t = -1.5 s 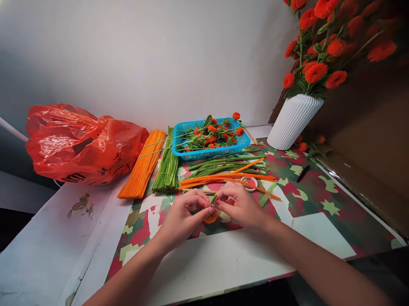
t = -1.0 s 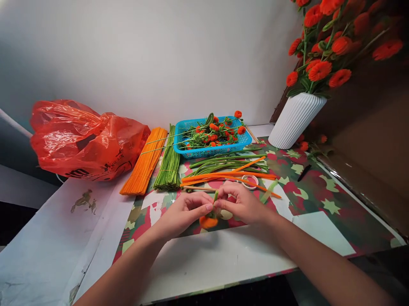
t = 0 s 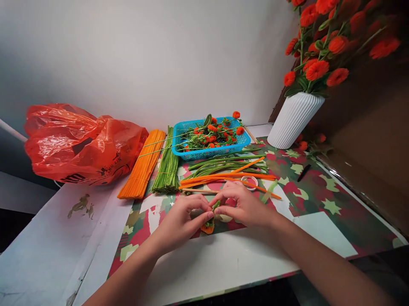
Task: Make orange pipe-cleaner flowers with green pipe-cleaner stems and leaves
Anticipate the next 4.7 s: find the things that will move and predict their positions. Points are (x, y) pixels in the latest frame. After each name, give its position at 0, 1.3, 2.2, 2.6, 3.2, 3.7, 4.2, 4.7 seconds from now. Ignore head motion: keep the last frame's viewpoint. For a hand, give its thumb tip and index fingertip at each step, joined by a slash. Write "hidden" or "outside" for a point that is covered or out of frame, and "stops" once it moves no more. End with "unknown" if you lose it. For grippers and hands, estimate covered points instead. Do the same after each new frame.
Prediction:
orange pipe-cleaner flower with green stem: (208, 224) (206, 222) (209, 226) (200, 242) (204, 236) (207, 226) (207, 232) (205, 240)
left hand: (216, 213)/(215, 220) (216, 211)/(215, 220) (218, 210)/(214, 215) (216, 215)/(215, 234) (214, 215)/(210, 227) (216, 208)/(214, 217) (220, 216)/(220, 224) (216, 210)/(215, 226)
right hand: (215, 210)/(211, 210) (213, 207)/(216, 212) (215, 204)/(215, 207) (215, 213)/(212, 214) (216, 207)/(214, 212) (215, 202)/(217, 210) stops

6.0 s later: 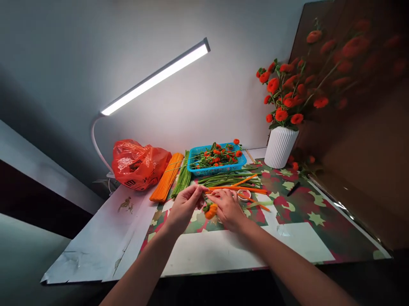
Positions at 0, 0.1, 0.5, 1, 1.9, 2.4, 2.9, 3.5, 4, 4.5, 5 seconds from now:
orange pipe-cleaner flower with green stem: (210, 209) (210, 214) (200, 234) (225, 209) (218, 192) (221, 198) (220, 204) (219, 204) (216, 197) (220, 194) (220, 196)
left hand: (206, 187)/(209, 193) (203, 191)/(207, 195) (187, 222)/(188, 217) (206, 218)/(204, 225) (217, 192)/(218, 189) (219, 197)/(221, 193) (220, 192)/(226, 196) (219, 195)/(219, 209) (218, 194)/(219, 193) (219, 199)/(220, 193) (217, 198)/(219, 194)
right hand: (215, 203)/(207, 196) (214, 199)/(206, 195) (200, 245)/(189, 226) (223, 218)/(219, 201) (223, 194)/(220, 186) (223, 196)/(228, 208) (223, 200)/(229, 208) (222, 202)/(226, 211) (225, 195)/(225, 201) (221, 196)/(224, 195) (221, 195)/(221, 195)

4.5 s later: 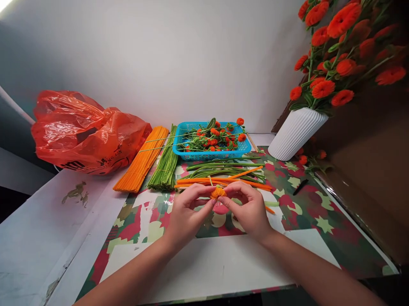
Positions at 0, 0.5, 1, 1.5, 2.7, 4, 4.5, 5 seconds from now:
orange pipe-cleaner flower with green stem: (218, 193) (218, 195) (217, 197) (216, 193) (214, 191) (219, 195) (216, 194) (222, 220)
left hand: (216, 200)/(217, 191) (214, 199)/(216, 194) (217, 194)/(214, 190) (220, 199)/(212, 191) (214, 191)/(212, 187) (217, 200)/(212, 192) (218, 201)/(215, 201) (218, 224)/(216, 231)
right hand: (220, 196)/(223, 194) (220, 195)/(219, 193) (221, 193)/(221, 193) (218, 198)/(224, 194) (227, 185)/(227, 183) (222, 198)/(223, 196) (220, 198)/(221, 194) (227, 221)/(228, 216)

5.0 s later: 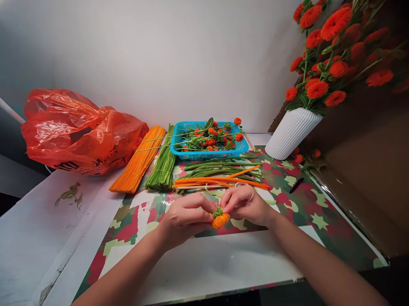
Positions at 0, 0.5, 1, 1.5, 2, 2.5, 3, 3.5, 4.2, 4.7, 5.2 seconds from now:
orange pipe-cleaner flower with green stem: (220, 218) (218, 201) (217, 200) (215, 198) (32, 131) hidden hidden hidden hidden hidden hidden
small red-orange flower with green stem: hidden hidden hidden hidden hidden hidden hidden hidden (244, 130) (247, 145) (214, 180)
left hand: (216, 223)/(214, 230) (209, 203)/(213, 197) (213, 208)/(212, 192) (210, 200)/(213, 189) (1, 135)/(34, 124) (102, 139)/(83, 137) (178, 177)/(178, 177) (183, 185)/(185, 186) (209, 178)/(214, 171) (229, 161)/(228, 140) (216, 189)/(213, 175)
right hand: (225, 219)/(226, 215) (221, 207)/(224, 202) (225, 207)/(224, 207) (221, 204)/(221, 202) (230, 188)/(228, 187) (239, 172)/(235, 173) (241, 132)/(243, 131) (238, 130)/(239, 128) (249, 114)/(250, 121) (260, 127)/(268, 136) (247, 170)/(248, 177)

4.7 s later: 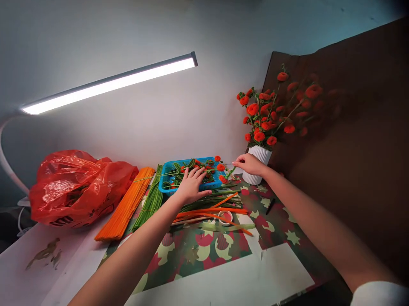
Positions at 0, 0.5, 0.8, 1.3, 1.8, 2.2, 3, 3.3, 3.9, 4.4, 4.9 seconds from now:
small red-orange flower with green stem: (224, 178) (196, 212) (196, 221) (197, 226) (195, 223) (196, 228) (200, 228) (200, 228) (201, 228) (201, 231) (199, 226)
left hand: (211, 193)/(209, 175) (198, 220)/(196, 207) (195, 227)/(197, 213) (201, 241)/(196, 215) (192, 225)/(194, 215) (194, 224)/(200, 218) (199, 226)/(199, 223) (199, 227)/(199, 224) (201, 228)/(203, 220) (201, 228)/(204, 223) (199, 226)/(198, 221)
right hand: (231, 163)/(238, 169) (220, 199)/(222, 206) (208, 222)/(207, 224) (204, 230)/(205, 235) (203, 235)/(206, 243) (203, 230)/(209, 244) (203, 229)/(208, 237) (203, 230)/(207, 240) (208, 224)/(211, 234) (205, 233)/(210, 242) (206, 227)/(207, 236)

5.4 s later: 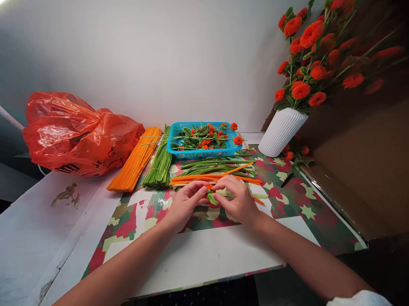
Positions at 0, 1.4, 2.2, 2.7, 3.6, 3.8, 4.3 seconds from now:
small red-orange flower with green stem: (210, 191) (210, 189) (211, 196) (210, 217) (206, 204) (208, 203) (211, 205)
left hand: (209, 187)/(210, 185) (210, 194)/(211, 184) (216, 197)/(219, 189) (214, 222)/(218, 221) (205, 200)/(207, 199) (207, 198)/(207, 198) (211, 205)/(211, 196)

